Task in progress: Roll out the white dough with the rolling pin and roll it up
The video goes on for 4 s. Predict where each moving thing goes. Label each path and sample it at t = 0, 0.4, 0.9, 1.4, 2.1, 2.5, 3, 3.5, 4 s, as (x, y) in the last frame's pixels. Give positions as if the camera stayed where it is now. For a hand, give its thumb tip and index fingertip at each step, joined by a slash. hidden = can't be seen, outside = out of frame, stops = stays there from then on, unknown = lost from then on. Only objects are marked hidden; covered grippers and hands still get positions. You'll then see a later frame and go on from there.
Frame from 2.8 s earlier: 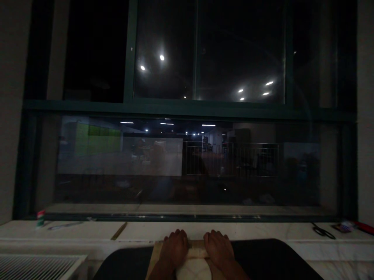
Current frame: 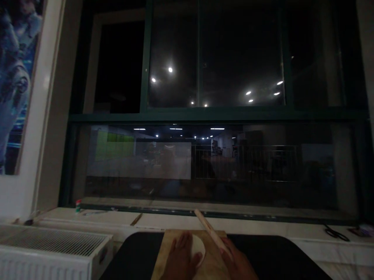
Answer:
wooden rolling pin: (212, 233) (203, 250) (197, 246) (193, 238) (187, 240) (192, 261) (197, 248) (198, 250) (198, 260)
white dough: (196, 248) (190, 253) (185, 253) (185, 253) (185, 253) (185, 253) (191, 252) (193, 246) (193, 248)
left hand: (202, 251)/(194, 235) (185, 254)/(182, 237) (169, 235)/(171, 232) (167, 231)/(170, 231) (162, 229)/(165, 226) (175, 227)/(177, 220) (186, 231)/(187, 222) (182, 238)/(183, 226) (185, 250)/(186, 236)
right hand: (221, 246)/(216, 239) (218, 268)/(210, 252) (213, 271)/(204, 249) (203, 276)/(197, 253) (199, 277)/(191, 251) (202, 276)/(197, 259) (209, 235)/(207, 238) (210, 237)/(205, 231) (212, 250)/(208, 243)

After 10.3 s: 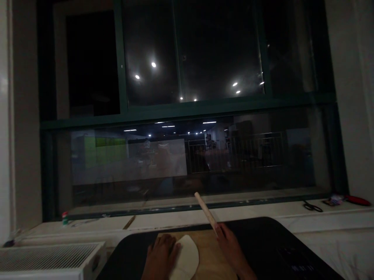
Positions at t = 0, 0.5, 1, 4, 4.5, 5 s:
wooden rolling pin: (208, 215) (204, 220) (197, 230) (186, 254) (189, 243) (189, 237)
white dough: (185, 259) (190, 278) (185, 256) (190, 246) (189, 252) (189, 251)
left hand: (177, 246)/(177, 244) (187, 250)/(185, 261) (167, 235)/(165, 225) (175, 246)/(179, 236) unknown
right hand: (215, 225)/(211, 231) (212, 228)/(210, 235) (209, 230)/(212, 245) unknown

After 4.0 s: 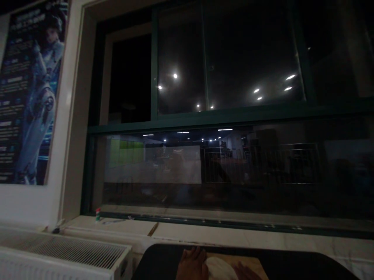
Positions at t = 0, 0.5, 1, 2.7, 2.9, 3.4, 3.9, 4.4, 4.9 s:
wooden rolling pin: (216, 278) (219, 266) (217, 258) hidden (236, 252) (252, 253) (242, 251) (231, 271) (236, 264)
white dough: (220, 270) (220, 277) (218, 275) outside outside outside outside outside outside

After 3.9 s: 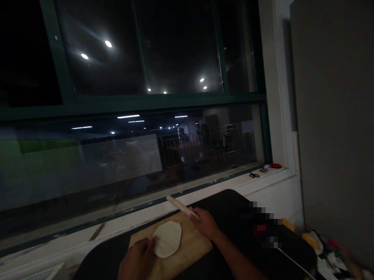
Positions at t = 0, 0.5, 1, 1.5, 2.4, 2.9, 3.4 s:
wooden rolling pin: (183, 208) (174, 226) (179, 219) (179, 226) (170, 241) (174, 235) (171, 232)
white dough: (167, 239) (169, 241) (171, 238) (170, 244) (165, 255) (168, 248) (160, 259)
left hand: (156, 237)/(155, 255) (163, 219)/(165, 211) unknown
right hand: (191, 215)/(191, 217) (183, 227)/(184, 229) (187, 212)/(186, 215) (187, 217)/(187, 216) (177, 247)/(173, 240) (183, 231)/(180, 231) (180, 225)/(184, 229)

